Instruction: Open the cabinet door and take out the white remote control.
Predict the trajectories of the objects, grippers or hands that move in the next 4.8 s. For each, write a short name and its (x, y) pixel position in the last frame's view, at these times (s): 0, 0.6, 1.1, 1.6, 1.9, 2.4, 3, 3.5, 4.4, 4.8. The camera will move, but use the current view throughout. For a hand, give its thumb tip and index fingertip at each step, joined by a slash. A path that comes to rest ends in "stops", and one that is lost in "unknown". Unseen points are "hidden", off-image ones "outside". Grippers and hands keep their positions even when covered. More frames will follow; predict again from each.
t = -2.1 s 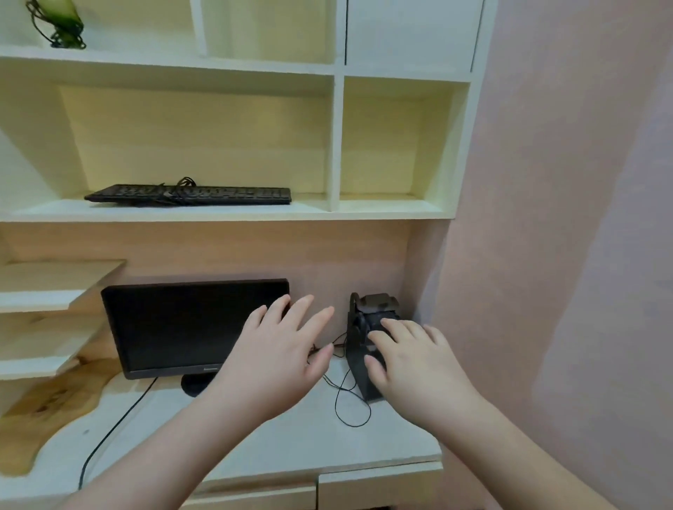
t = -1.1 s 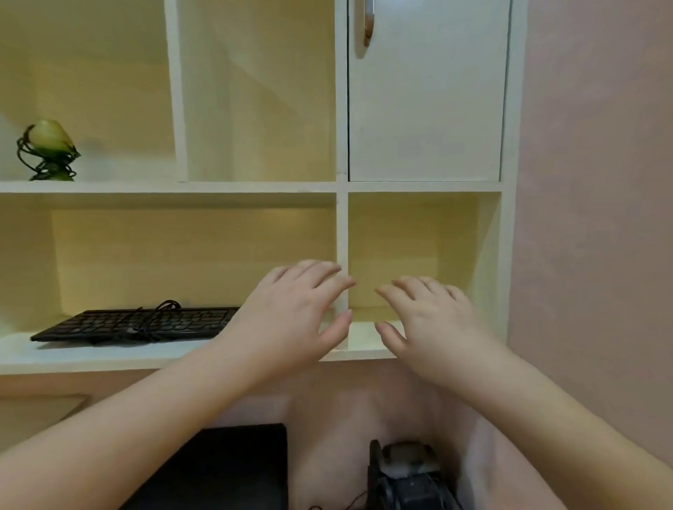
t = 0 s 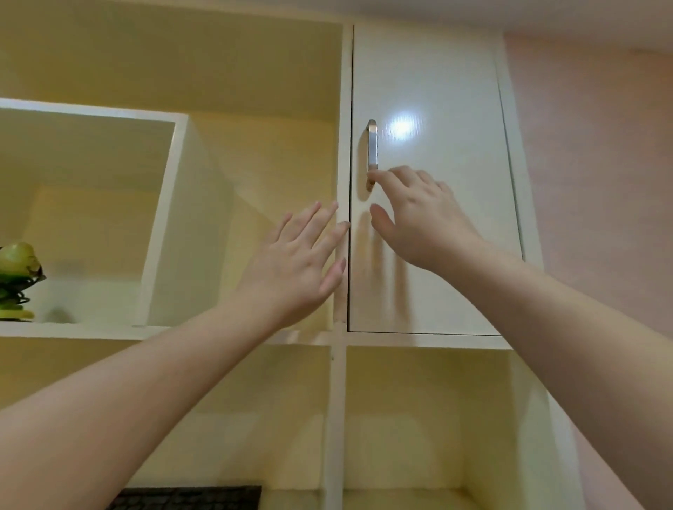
white cabinet door: (433, 174) (433, 181) (442, 174) (445, 159) (459, 150) (540, 112) (594, 129) (593, 125) (606, 155) (606, 155)
left hand: (342, 259)/(340, 224) (343, 259)/(341, 213) (379, 266)/(361, 241) (405, 277)/(386, 279) (432, 274)/(413, 275) (508, 276)/(502, 240) (533, 323)/(527, 285) (481, 337)/(473, 301) (420, 367)/(422, 319) (437, 351)/(436, 313)
right hand: (374, 202)/(370, 172) (380, 159)/(374, 147) (383, 147)/(371, 152) (371, 161)/(389, 144) (388, 171)/(446, 90) (562, 115)/outside outside (640, 243)/(635, 227) (517, 314)/(483, 303) (499, 323)/(470, 305)

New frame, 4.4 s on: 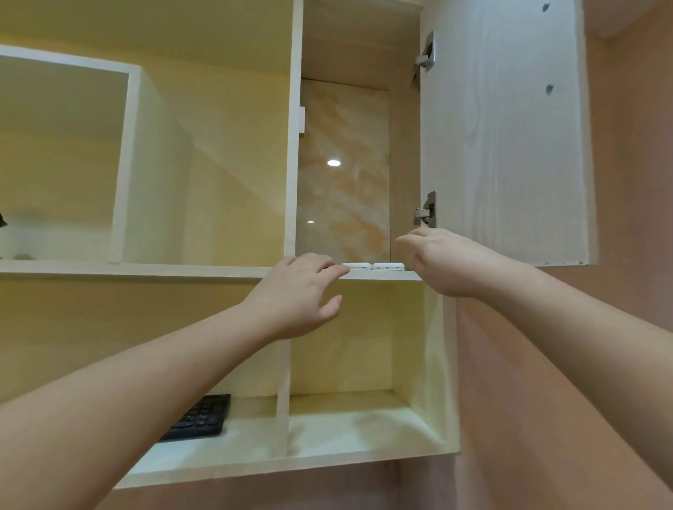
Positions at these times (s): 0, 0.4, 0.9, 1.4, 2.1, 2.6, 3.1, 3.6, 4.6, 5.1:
white and orange remote with logo: (373, 267) (373, 267) (373, 267) (370, 266) (384, 261) (372, 264) (373, 263) (368, 256) (358, 257) (352, 332)
left hand: (345, 290)/(351, 257) (361, 281)/(365, 254) (372, 272)/(370, 245) (386, 273)/(370, 247) (398, 261)/(391, 259) (382, 273)/(385, 257) (375, 260)/(371, 247) (363, 266)/(357, 234) (337, 272)/(341, 235) (317, 350)/(335, 304)
right hand: (419, 253)/(400, 246) (411, 261)/(395, 249) (396, 266)/(380, 248) (400, 262)/(379, 238) (416, 261)/(398, 226) (418, 263)/(393, 232) (422, 261)/(395, 230) (417, 253)/(398, 231) (425, 284)/(402, 268) (407, 356)/(389, 348)

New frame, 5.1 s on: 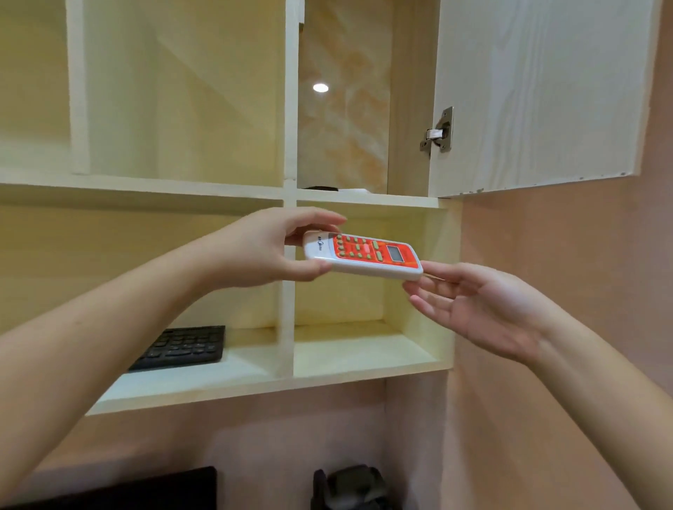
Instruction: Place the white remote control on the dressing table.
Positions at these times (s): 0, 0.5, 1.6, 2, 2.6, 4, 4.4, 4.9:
white and orange remote with logo: (363, 254) (364, 407) outside outside hidden hidden hidden hidden
left hand: (334, 268)/(351, 221) (323, 433)/(347, 370) outside/(456, 486) outside unknown
right hand: (427, 275)/(404, 269) (429, 416)/(408, 405) outside/(536, 506) outside unknown

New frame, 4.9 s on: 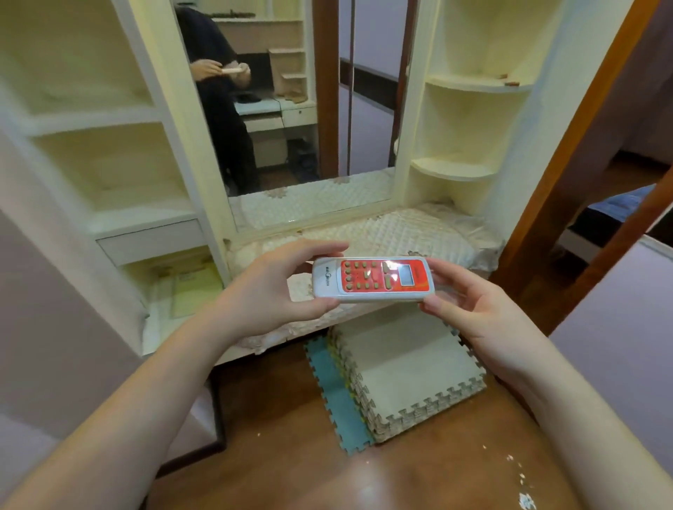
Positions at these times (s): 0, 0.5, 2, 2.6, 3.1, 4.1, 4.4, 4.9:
white and orange remote with logo: (372, 279) (361, 241) (285, 217) (298, 230) (295, 244) stops
left hand: (339, 302)/(350, 245) (339, 264)/(340, 219) (272, 229)/(269, 211) (287, 240)/(283, 227) (287, 252)/(279, 240) (285, 257)/(279, 247) (284, 259)/(277, 247) (281, 250)/(273, 243)
right hand: (422, 297)/(418, 258) (397, 249)/(389, 222) (309, 219)/(306, 206) (319, 227)/(313, 223) (314, 239)/(308, 240) (315, 244)/(311, 244) (315, 244)/(311, 243) (311, 230)/(310, 233)

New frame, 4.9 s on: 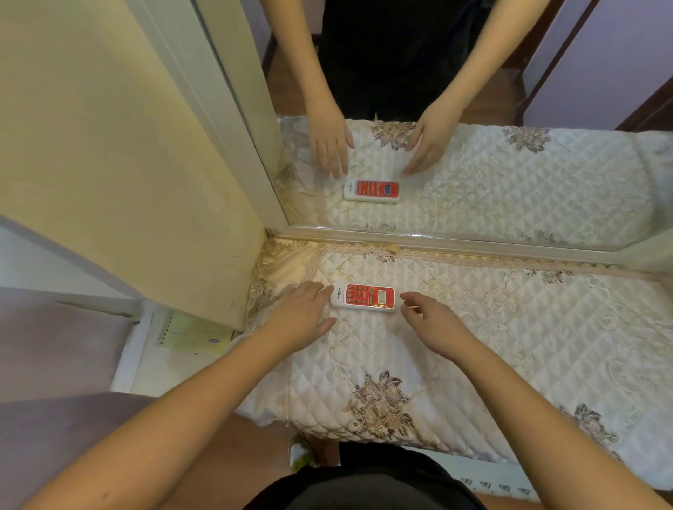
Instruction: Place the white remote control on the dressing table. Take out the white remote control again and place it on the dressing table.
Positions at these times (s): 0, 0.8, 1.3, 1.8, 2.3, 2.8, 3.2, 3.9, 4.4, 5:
left hand: (334, 315)/(329, 283) (245, 368)/(228, 331) outside/(46, 497) outside outside unknown
right hand: (402, 306)/(400, 294) (303, 342)/(314, 311) (154, 464)/(169, 413) outside outside unknown

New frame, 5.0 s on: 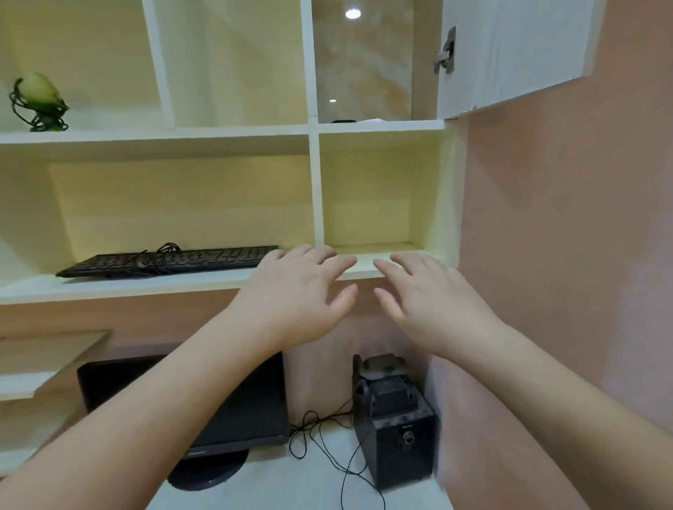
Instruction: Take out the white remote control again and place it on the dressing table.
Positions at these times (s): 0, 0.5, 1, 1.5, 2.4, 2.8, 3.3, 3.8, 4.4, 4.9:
white and orange remote: (370, 120) (370, 120) (370, 120) (388, 124) (376, 89) (369, 78) (361, 96) (342, 144) (428, 192) outside
left hand: (358, 281)/(359, 248) (346, 183)/(353, 165) (385, 110)/(390, 94) (387, 116)/(379, 101) (371, 96)/(361, 74) (364, 84)/(358, 51) (352, 110)/(346, 97) (322, 159)/(328, 135) (391, 211)/(402, 172) outside
right hand: (374, 287)/(374, 253) (361, 187)/(363, 162) (413, 104)/(394, 85) (422, 106)/(398, 94) (411, 95)/(403, 89) (407, 80)/(388, 82) (401, 87)/(389, 92) (398, 146)/(378, 137) (517, 187)/(488, 179) outside

